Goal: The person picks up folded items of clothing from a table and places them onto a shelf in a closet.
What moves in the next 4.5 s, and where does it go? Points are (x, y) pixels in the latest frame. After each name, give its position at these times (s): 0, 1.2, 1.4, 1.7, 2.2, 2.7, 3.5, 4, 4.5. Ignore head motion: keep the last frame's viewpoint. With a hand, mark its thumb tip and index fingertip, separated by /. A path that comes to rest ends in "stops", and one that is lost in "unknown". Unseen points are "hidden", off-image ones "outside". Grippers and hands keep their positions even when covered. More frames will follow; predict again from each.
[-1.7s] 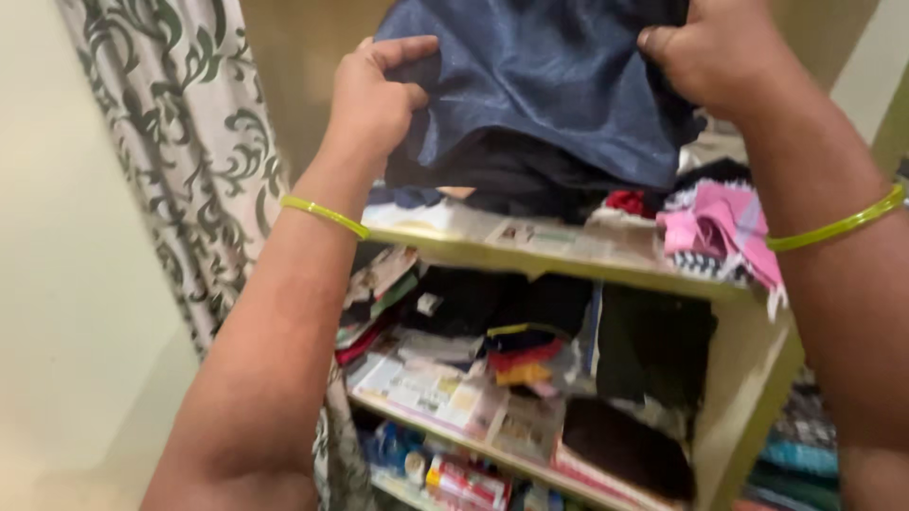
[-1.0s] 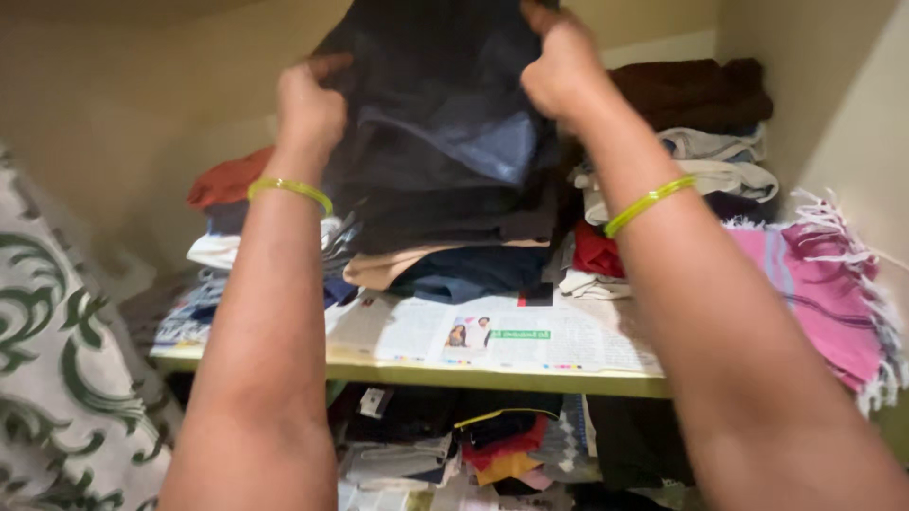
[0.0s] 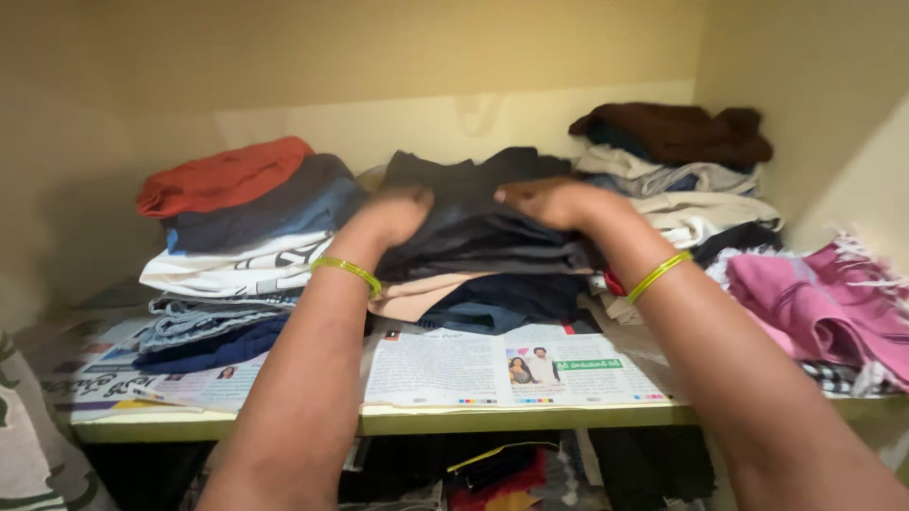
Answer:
dark navy folded garment: (463, 192) outside stops
left hand: (425, 189)/(420, 191) (741, 228)/(690, 228) outside unknown
right hand: (499, 190)/(503, 183) outside unknown

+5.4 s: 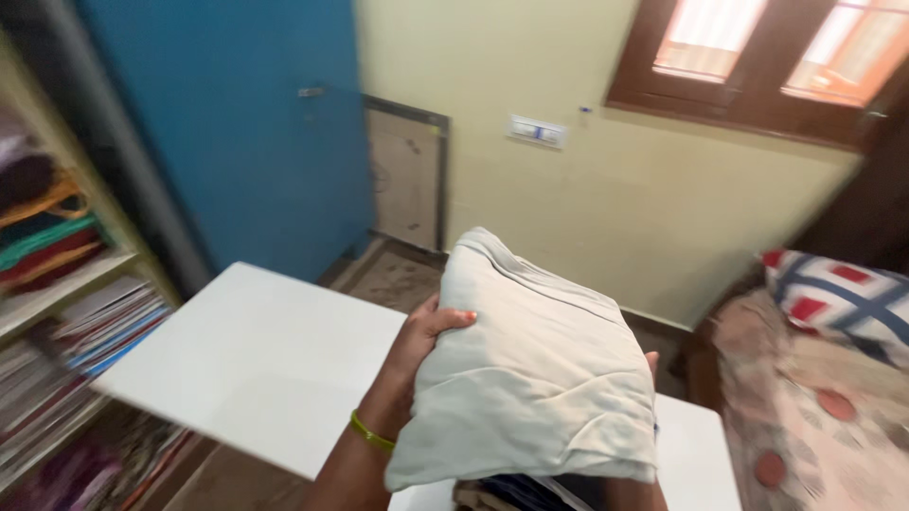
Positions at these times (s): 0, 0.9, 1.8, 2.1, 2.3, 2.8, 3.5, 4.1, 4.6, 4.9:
light grey folded garment: (533, 372) outside hidden hidden hidden hidden hidden hidden hidden hidden
right hand: (648, 352)/(592, 330) outside unknown

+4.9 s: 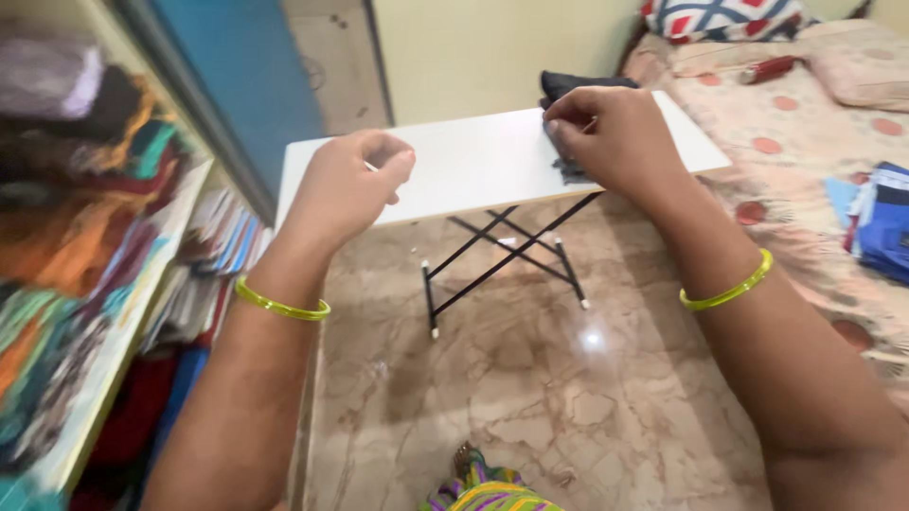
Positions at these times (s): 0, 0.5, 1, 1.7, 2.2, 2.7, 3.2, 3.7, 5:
black folded trousers: (575, 88) (575, 88) (575, 88) (575, 88) outside (658, 2) outside (585, 89) outside
left hand: (409, 160)/(406, 161) (549, 131)/(545, 135) (596, 128)/(581, 132) (579, 118)/(578, 134) (605, 86)/(605, 105) (599, 100)/(587, 104) (608, 69)/(588, 61) (544, 151)/(492, 130) unknown
right hand: (554, 125)/(553, 117) (677, 88)/(675, 84) (701, 104)/(698, 100) (636, 122)/(630, 103) (620, 118)/(626, 83) (623, 119)/(621, 96) (624, 110)/(603, 113) (562, 109)/(532, 130) outside

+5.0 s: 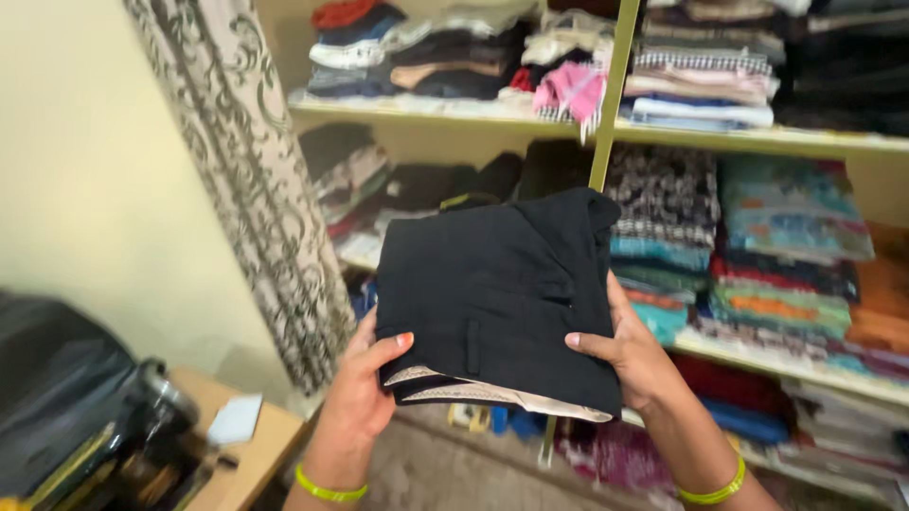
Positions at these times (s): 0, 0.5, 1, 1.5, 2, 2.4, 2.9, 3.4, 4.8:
black folded trousers: (497, 305) (463, 123) outside (479, 14) (472, 6) (455, 3) stops
left hand: (406, 340)/(409, 296) (385, 149)/(361, 108) outside (435, 17)/(427, 28) (430, 10)/outside outside outside outside unknown
right hand: (569, 344)/(587, 262) (523, 146)/(547, 85) outside (511, 6)/(508, 2) (495, 12)/(494, 6) (535, 52)/(539, 41) (877, 237)/(885, 234) unknown

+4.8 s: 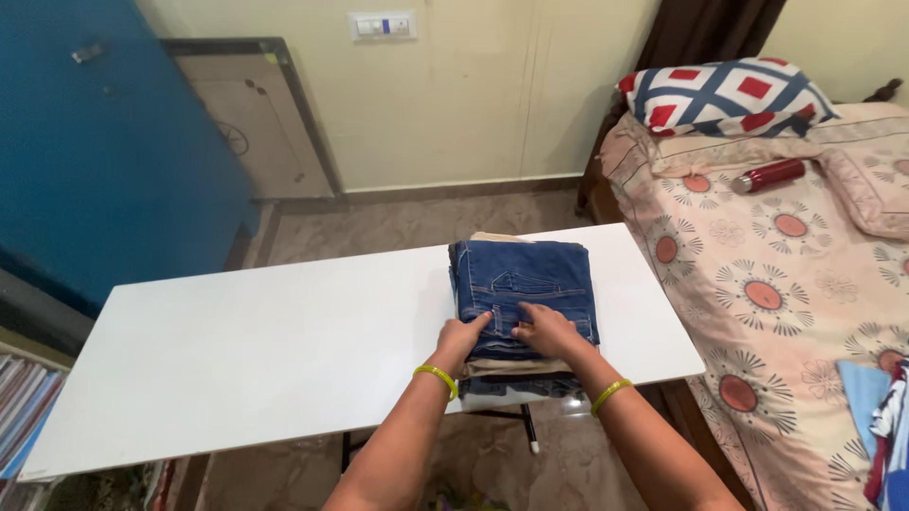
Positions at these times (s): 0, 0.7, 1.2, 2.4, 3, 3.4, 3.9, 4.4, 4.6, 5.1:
blue folded jeans: (525, 291) (545, 303) (404, 359) hidden hidden hidden hidden hidden hidden hidden
left hand: (489, 314)/(471, 329) (503, 289)/(508, 284) (307, 421)/(318, 382) unknown
right hand: (511, 330)/(523, 300) (513, 356)/(497, 350) (475, 339)/(433, 334) unknown

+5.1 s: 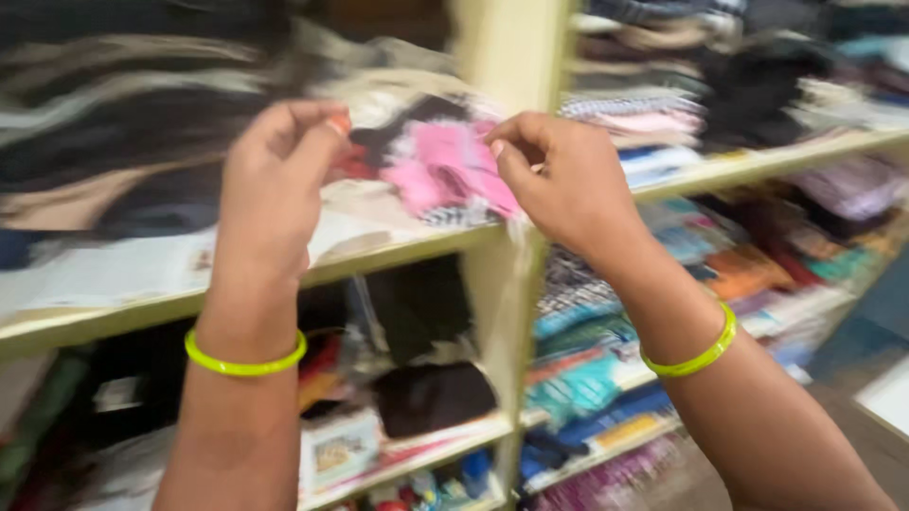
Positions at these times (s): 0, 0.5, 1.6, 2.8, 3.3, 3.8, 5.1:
left hand: (341, 129)/(349, 120) (829, 386)/(830, 382) outside outside unknown
right hand: (499, 152)/(495, 143) outside unknown

